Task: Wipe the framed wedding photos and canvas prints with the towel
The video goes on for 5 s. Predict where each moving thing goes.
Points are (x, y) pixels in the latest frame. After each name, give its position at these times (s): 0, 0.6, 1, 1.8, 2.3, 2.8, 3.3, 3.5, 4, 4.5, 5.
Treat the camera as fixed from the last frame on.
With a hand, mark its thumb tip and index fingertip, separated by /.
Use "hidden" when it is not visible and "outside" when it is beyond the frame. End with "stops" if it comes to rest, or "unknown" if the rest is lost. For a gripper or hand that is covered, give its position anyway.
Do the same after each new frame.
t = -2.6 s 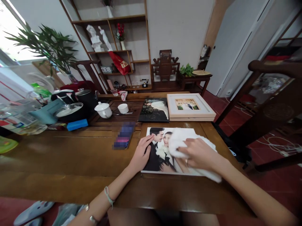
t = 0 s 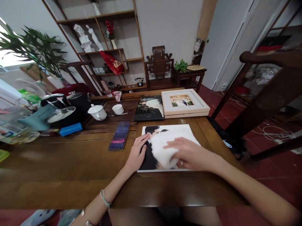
folded white towel: (174, 147) (171, 165) (178, 132) (175, 140) (178, 130) (165, 164) (181, 160) (175, 155) (171, 146) (185, 135) (174, 135)
right hand: (181, 161)/(171, 163) (171, 184)/(168, 181) (174, 145)/(165, 140) (168, 156)/(163, 151) (177, 139)/(169, 138) (160, 185)/(159, 179) (169, 173)/(164, 167) (167, 171)/(160, 166) (171, 162)/(163, 161) (181, 147)/(169, 142) (174, 146)/(164, 144)

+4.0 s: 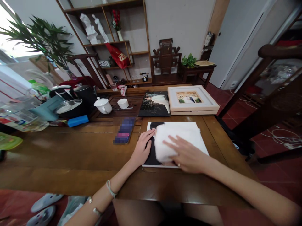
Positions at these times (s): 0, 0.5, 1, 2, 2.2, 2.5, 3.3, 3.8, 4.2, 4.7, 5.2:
folded white towel: (177, 143) (193, 133) (182, 132) (173, 143) (170, 152) (189, 125) (188, 137) (191, 127) (174, 153) (179, 162) (196, 136)
right hand: (177, 159)/(168, 157) (187, 145)/(175, 139) (181, 143)/(170, 141) (175, 158)/(166, 156) (176, 169)/(168, 169) (183, 136)/(174, 131) (184, 155)/(176, 150) (186, 140)/(176, 134) (178, 167)/(170, 166) (190, 177)/(180, 180) (193, 150)/(182, 144)

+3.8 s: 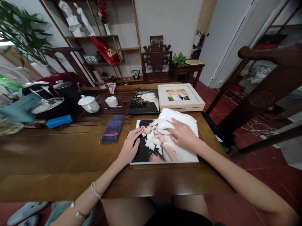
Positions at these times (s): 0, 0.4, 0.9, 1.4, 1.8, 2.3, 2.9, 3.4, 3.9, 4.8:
folded white towel: (178, 124) (161, 149) (165, 157) (182, 132) (173, 128) (166, 160) (180, 151) (176, 123) (162, 142) (174, 124)
right hand: (173, 136)/(164, 131) (164, 163)/(157, 162) (174, 171)/(166, 174) (179, 145)/(170, 140) (175, 142)/(164, 138) (170, 178)/(164, 175) (174, 161)/(167, 156) (174, 135)/(164, 131) (172, 153)/(161, 156) (172, 136)/(161, 130)

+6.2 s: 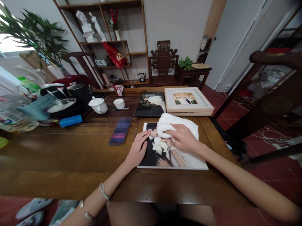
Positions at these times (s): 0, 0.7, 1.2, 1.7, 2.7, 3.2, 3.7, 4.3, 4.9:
folded white towel: (178, 128) (184, 124) (169, 150) (174, 149) (167, 148) (177, 145) (179, 124) (177, 131) (175, 165)
right hand: (174, 138)/(164, 133) (179, 133)/(169, 125) (168, 166)/(159, 163) (168, 167)/(163, 161) (167, 166)/(159, 164) (171, 161)/(165, 157) (176, 134)/(166, 130) (176, 143)/(167, 140) (176, 185)/(172, 184)

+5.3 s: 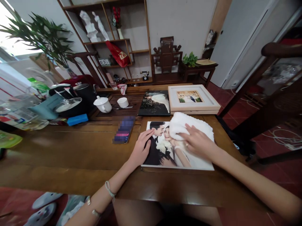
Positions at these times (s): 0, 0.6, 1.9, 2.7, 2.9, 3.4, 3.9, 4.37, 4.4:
folded white towel: (191, 130) (188, 132) (172, 164) (172, 163) (180, 133) (173, 143) (164, 123) (174, 142) (174, 148)
right hand: (188, 143)/(177, 136) (188, 141)/(176, 138) (180, 184)/(172, 186) (168, 183)/(163, 179) (173, 147)/(163, 140) (170, 162)/(160, 155) (162, 132)/(151, 127) (174, 163)/(162, 158) (173, 168)/(162, 163)

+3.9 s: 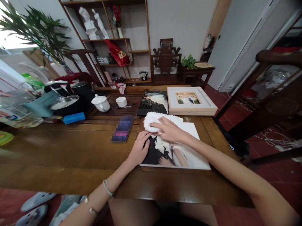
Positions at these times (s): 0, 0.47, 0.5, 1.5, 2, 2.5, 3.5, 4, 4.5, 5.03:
folded white towel: (163, 123) (173, 142) (173, 148) (186, 126) (174, 164) (187, 125) (187, 168) (188, 124) (171, 144) (169, 168)
right hand: (161, 132)/(150, 127) (173, 162)/(161, 157) (171, 167)/(161, 163) (185, 137)/(174, 132) (174, 184)/(165, 178) (188, 136)/(177, 131) (193, 188)/(189, 189) (185, 134)/(175, 127) (177, 161)/(165, 159) (163, 192)/(161, 189)

